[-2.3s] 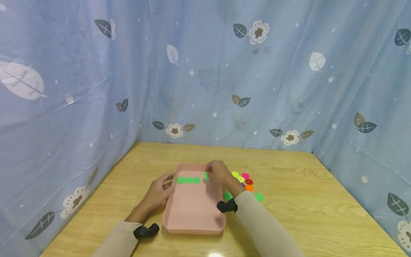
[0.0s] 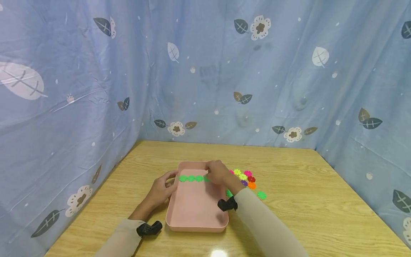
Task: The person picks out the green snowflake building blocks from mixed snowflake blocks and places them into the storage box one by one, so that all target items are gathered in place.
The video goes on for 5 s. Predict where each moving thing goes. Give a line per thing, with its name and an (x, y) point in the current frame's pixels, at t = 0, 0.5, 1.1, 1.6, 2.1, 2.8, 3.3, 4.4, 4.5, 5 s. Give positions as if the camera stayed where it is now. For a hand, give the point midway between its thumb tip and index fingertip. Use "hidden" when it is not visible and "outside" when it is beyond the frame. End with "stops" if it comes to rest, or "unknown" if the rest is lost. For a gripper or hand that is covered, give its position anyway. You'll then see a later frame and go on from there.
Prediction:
green snowflake block: (229, 193) (229, 193) (229, 193) (229, 193) (229, 193) (230, 191) (230, 188) (224, 173) (223, 173) (217, 173)
right hand: (206, 173) (212, 163) (237, 170) (233, 183) (230, 194) (230, 193) (230, 191) (224, 171) (223, 171) (218, 171)

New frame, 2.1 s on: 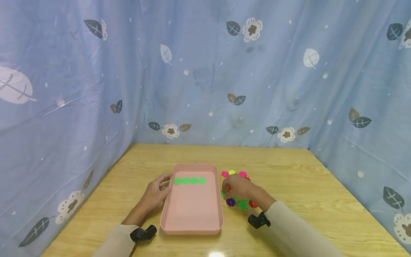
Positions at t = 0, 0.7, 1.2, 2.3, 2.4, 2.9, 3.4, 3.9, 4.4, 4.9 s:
green snowflake block: (224, 194) (224, 192) (225, 189) (218, 174) (218, 174) (211, 174) (210, 179) stops
right hand: (225, 196) (225, 194) (225, 192) (218, 172) (218, 172) (213, 173) (210, 177) (209, 177) (212, 171) (218, 165)

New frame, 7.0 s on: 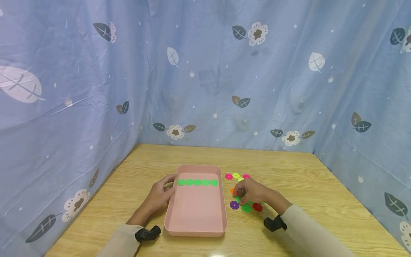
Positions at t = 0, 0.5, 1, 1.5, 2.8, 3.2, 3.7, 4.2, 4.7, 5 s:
green snowflake block: (238, 199) (239, 200) (240, 198) (235, 192) (200, 177) (192, 178) (185, 179) (182, 184) (183, 187) (181, 189)
right hand: (239, 203) (240, 203) (239, 203) (236, 193) (201, 176) (194, 176) (187, 178) (184, 182) (184, 185) (184, 186)

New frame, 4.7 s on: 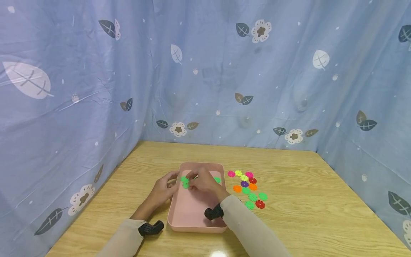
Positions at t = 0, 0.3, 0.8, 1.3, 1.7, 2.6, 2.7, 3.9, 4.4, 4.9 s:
right hand: (187, 182) (187, 183) (187, 182) (191, 173) (207, 163) (235, 177) (239, 180) (245, 191) stops

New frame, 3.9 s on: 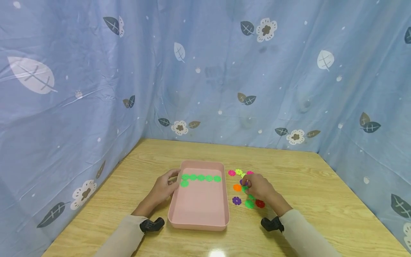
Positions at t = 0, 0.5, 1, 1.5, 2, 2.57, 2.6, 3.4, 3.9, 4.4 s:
green snowflake block: (245, 189) (246, 188) (244, 187) (233, 178) (211, 173) (193, 172) (193, 172) (190, 175) (191, 182) (191, 182)
right hand: (246, 191) (247, 190) (246, 188) (233, 178) (212, 173) (194, 172) (194, 172) (192, 175) (193, 180) (194, 184)

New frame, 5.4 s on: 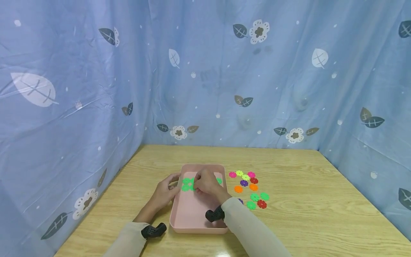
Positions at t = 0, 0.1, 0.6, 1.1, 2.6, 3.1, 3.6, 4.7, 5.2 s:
green snowflake block: (255, 197) (255, 197) (255, 197) hidden (253, 196) (253, 194) (252, 193) (219, 176) (205, 180)
right hand: (195, 187) (195, 187) (193, 183) (204, 176) (254, 198) (254, 198) (254, 193) (218, 177) (206, 178)

